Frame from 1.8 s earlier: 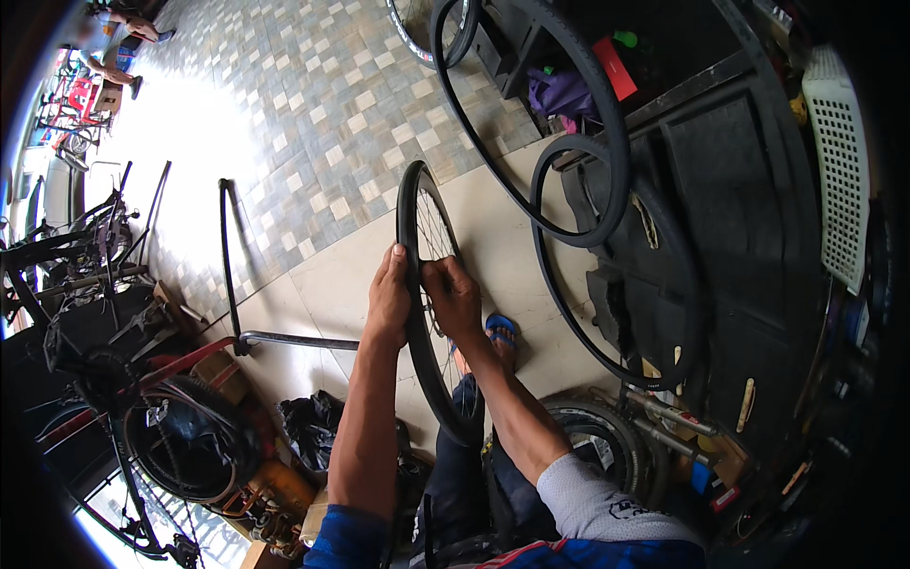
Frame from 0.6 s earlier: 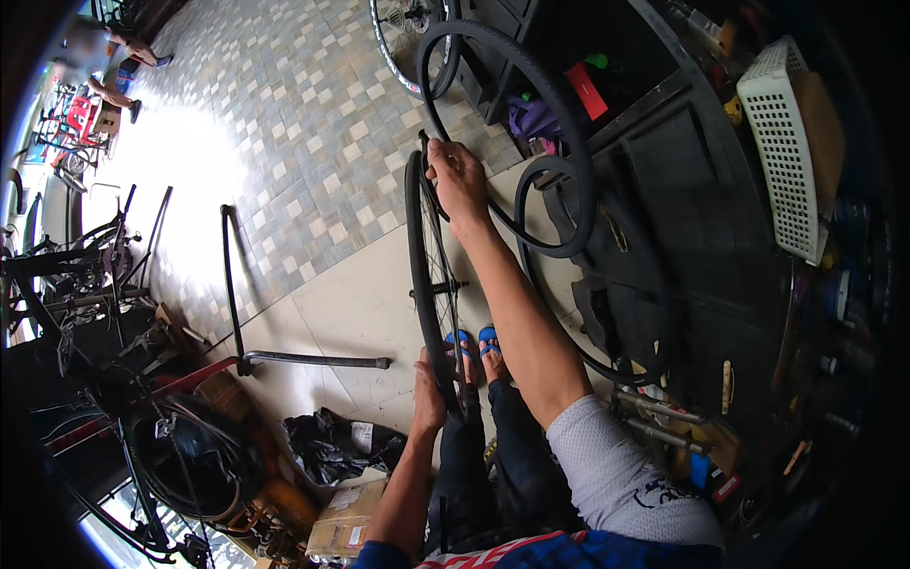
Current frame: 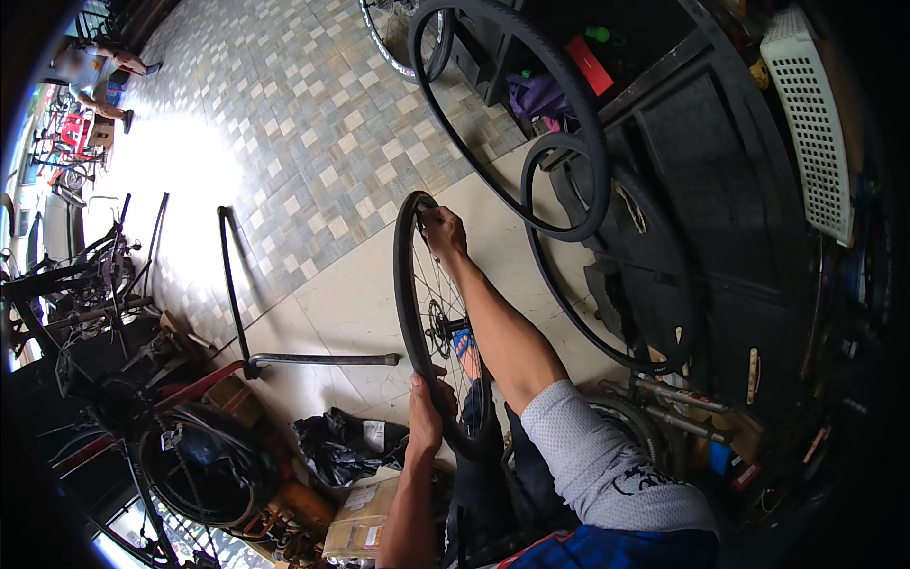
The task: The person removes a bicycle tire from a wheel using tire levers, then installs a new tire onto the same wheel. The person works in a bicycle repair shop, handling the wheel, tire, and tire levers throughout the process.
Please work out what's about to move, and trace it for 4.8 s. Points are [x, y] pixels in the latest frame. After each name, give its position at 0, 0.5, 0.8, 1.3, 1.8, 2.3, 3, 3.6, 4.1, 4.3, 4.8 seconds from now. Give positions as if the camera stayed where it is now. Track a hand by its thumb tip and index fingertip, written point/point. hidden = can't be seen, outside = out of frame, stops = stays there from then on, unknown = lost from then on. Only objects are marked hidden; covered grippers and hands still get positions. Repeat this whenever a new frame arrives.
bicycle wheel with yellow rim tape: [445, 327] [435, 317] [432, 321] [418, 298] [409, 232] [422, 299] [425, 318] [419, 313] [411, 292] [416, 264] [438, 290]
worn gray-black bicycle tire: [441, 326] [431, 316] [428, 321] [413, 300] [405, 234] [418, 301] [422, 318] [416, 313] [408, 292] [412, 265] [432, 290]
small black tire lever: [422, 213] [398, 260] [394, 305] [416, 368] [395, 257] [389, 205] [387, 234] [380, 287] [418, 360] [412, 299] [420, 199]
left hand: [410, 373]/[443, 373] [387, 335]/[416, 348] [355, 281]/[391, 293] [344, 208]/[375, 229] [363, 315]/[386, 293] [369, 348]/[404, 348] [374, 331]/[408, 350] [345, 275]/[376, 285] [341, 202]/[359, 216] [357, 212]/[381, 203] [404, 319]/[428, 315]
right hand: [423, 215]/[423, 220] [400, 265]/[400, 264] [397, 317]/[397, 311] [418, 377]/[416, 369] [401, 262]/[397, 258] [395, 201]/[400, 205] [382, 234]/[387, 235] [377, 294]/[379, 289] [422, 368]/[420, 358] [419, 305]/[415, 298] [424, 200]/[424, 207]

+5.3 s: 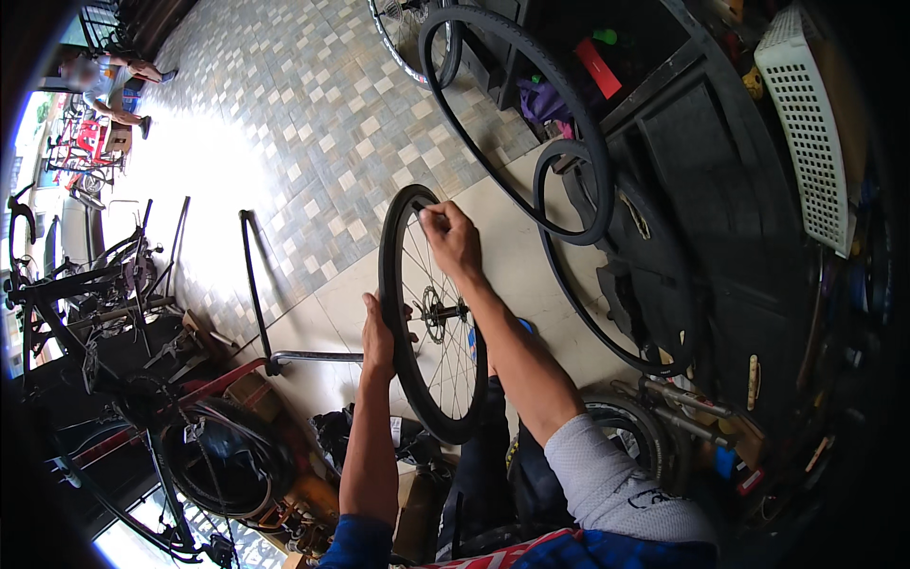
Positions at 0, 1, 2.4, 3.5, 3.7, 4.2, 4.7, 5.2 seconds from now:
bicycle wheel with yellow rim tape: [437, 313] [434, 308] [459, 311] [498, 305] [495, 323] [481, 343] [485, 334] [486, 322]
worn gray-black bicycle tire: [432, 313] [434, 314] [446, 303] [510, 278] [517, 266] [502, 312] [515, 296] [528, 233]
small black tire lever: [418, 208] [406, 252] [741, 360] hidden hidden hidden hidden hidden
left hand: [366, 292]/[400, 296] [377, 273]/[401, 289] [383, 249]/[414, 259] [549, 319]/[536, 308] [536, 358]/[529, 343] [531, 397]/[512, 377] [461, 362]/[472, 344] [488, 353]/[505, 353]
right hand: [422, 211]/[429, 214] [405, 258]/[406, 256] [733, 363]/[757, 343] [539, 285]/[553, 278] [559, 251]/[574, 247] [443, 341]/[476, 307] [503, 387]/[519, 360] [527, 330]/[540, 319]

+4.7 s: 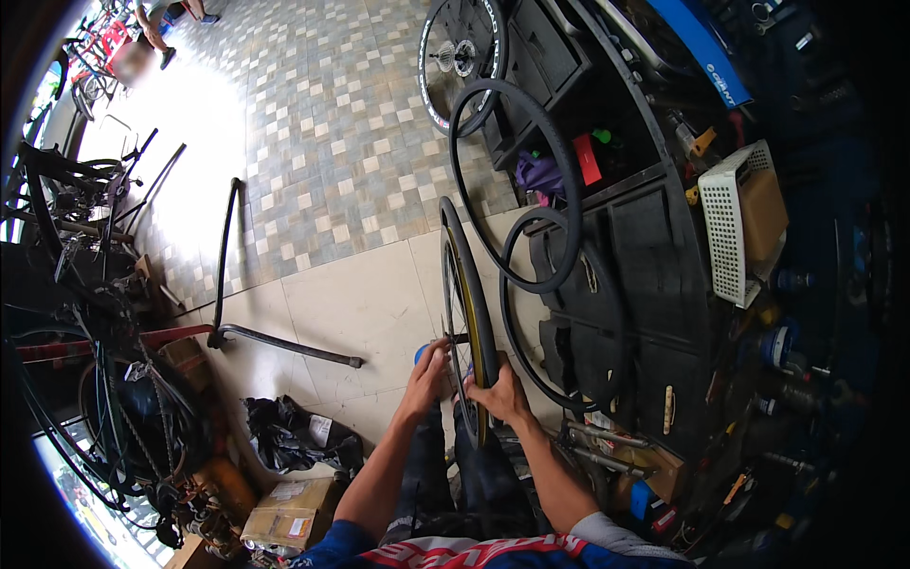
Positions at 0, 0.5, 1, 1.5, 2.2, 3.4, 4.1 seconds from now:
bicycle wheel with yellow rim tape: [461, 336] [462, 327] [413, 349] [370, 358] [318, 400] [436, 303] [534, 359]
worn gray-black bicycle tire: [472, 324] [497, 272] [507, 258] [525, 294] [241, 236] [203, 244] [203, 244]
left hand: [440, 352]/[446, 343] [461, 351]/[470, 357] [417, 371]/[412, 375] [374, 380]/[373, 382] [338, 422]/[336, 426] [458, 326]/[442, 331] [562, 397]/[553, 382]
right hand: [467, 381]/[481, 364] [512, 323]/[517, 321] [535, 316]/[547, 310] [547, 324]/[552, 309] [222, 352]/[201, 314] [463, 411]/[482, 376] [547, 429]/[553, 420]

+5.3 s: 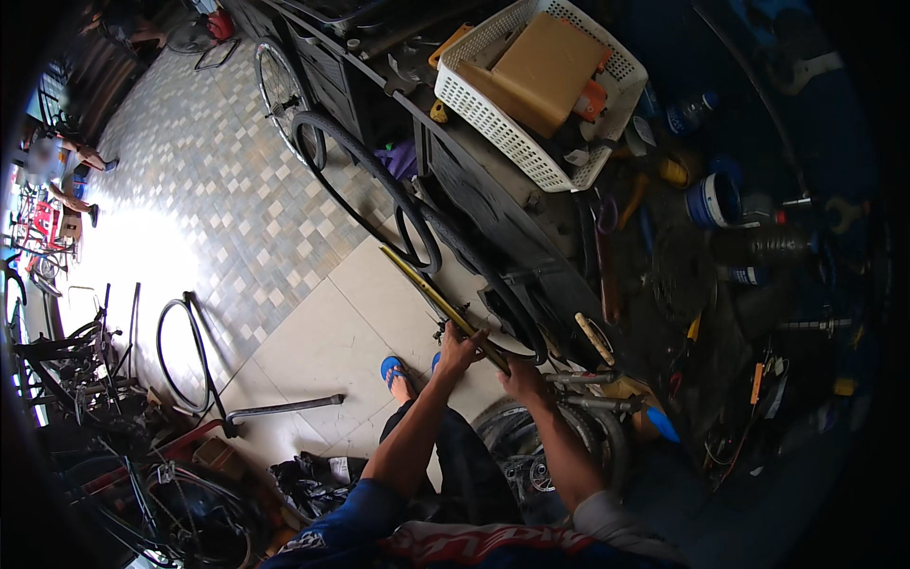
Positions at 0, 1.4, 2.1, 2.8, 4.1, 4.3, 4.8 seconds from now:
bicycle wheel with yellow rim tape: [445, 313] [367, 349] [364, 354] [358, 354] [252, 201] [247, 211] [278, 332]
black treaded bicycle tire: [472, 284] [487, 312] [478, 328] [453, 317] [483, 376] [469, 361] [379, 275]
black bicycle tire: [365, 193] [365, 193] [365, 193] [365, 193] [286, 158] [301, 159] [298, 171]
left hand: [486, 329]/[470, 323] [390, 386]/[377, 373] [388, 391]/[374, 376] [375, 392]/[366, 375] [255, 207]/[252, 201] [254, 220]/[249, 215] [277, 342]/[280, 346]
right hand: [497, 375]/[505, 356] [505, 334]/[520, 329] [483, 320]/[502, 323] [435, 287]/[459, 283] [487, 384]/[502, 384] [469, 377]/[481, 377] [366, 335]/[375, 331]

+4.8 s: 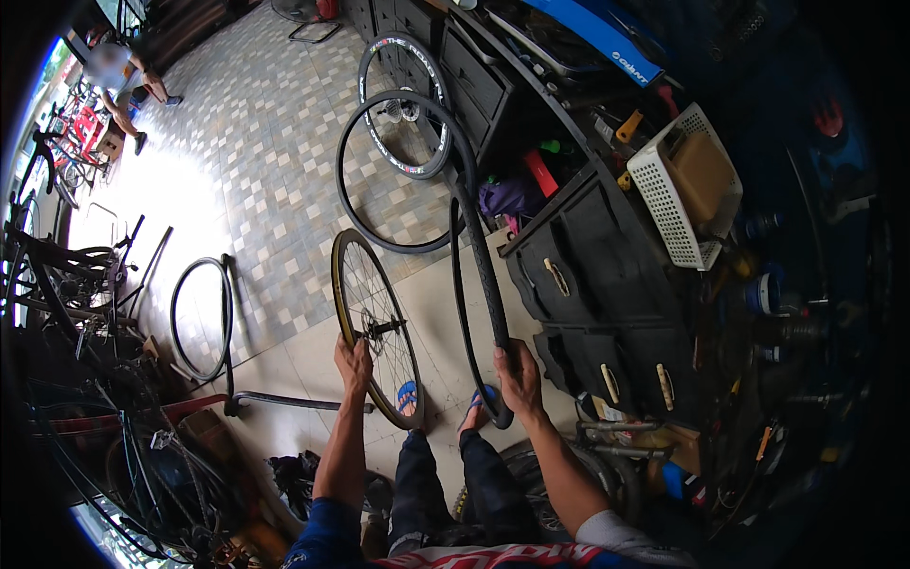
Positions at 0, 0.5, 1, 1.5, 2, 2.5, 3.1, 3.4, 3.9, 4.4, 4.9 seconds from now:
bicycle wheel with yellow rim tape: [377, 330] [367, 368] [393, 394] [434, 405] [391, 495] stops
black treaded bicycle tire: [482, 299] [437, 306] [470, 328] [494, 275] [432, 97] [503, 159] [514, 140] [518, 133] [509, 132] [387, 90] [257, 196]
left hand: [360, 339]/[359, 343] [372, 381]/[369, 381] [429, 417]/[413, 406] [465, 432]/[443, 421] [213, 313]/[243, 292] [273, 306]/[312, 304] [296, 317]/[336, 309] [290, 317]/[329, 311] [283, 305]/[319, 309] [251, 291]/[255, 277] [132, 263]/[127, 268]
right hand: [497, 353]/[498, 350] [471, 354]/[470, 349] [567, 382]/[543, 367] [683, 367]/[629, 341] [854, 253]/[810, 197] [802, 188]/[782, 202] [850, 194]/[829, 206] [852, 187]/[826, 199] unknown

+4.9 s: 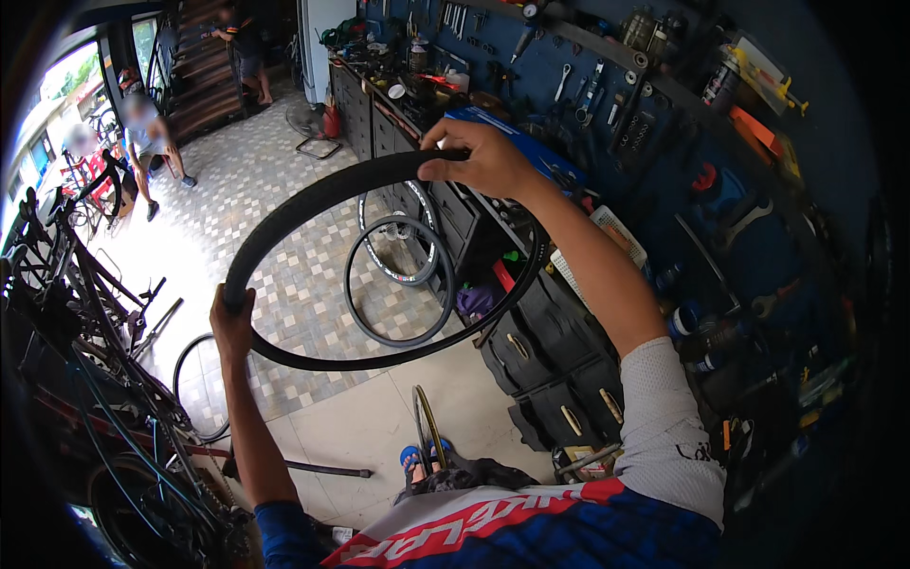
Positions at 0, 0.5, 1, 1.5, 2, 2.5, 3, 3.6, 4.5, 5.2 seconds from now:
bicycle wheel with yellow rim tape: [429, 434] [429, 434] [429, 434] [429, 434] [414, 432] [405, 434] [408, 411] [421, 437] [409, 392] [413, 391]
black treaded bicycle tire: [387, 260] [368, 311] [413, 311] [439, 254] [442, 328] [447, 373] [442, 395] [438, 397] stops
left hand: [251, 290]/[241, 294] [296, 293]/[284, 276] [390, 419]/[387, 407] [446, 428]/[431, 396] [448, 453]/[422, 442] [406, 439]/[397, 435] [415, 424]/[395, 418] [414, 434]/[402, 436] [420, 425]/[414, 425] [428, 430]/[421, 426]
right hand: [422, 180]/[430, 155] [394, 190]/[394, 179] [455, 214]/[459, 200] [471, 206]/[464, 189] [455, 310]/[464, 333] [464, 362]/[469, 377] [457, 395]/[458, 405] [450, 392]/[455, 409] [449, 389]/[448, 411] [446, 391]/[448, 412]

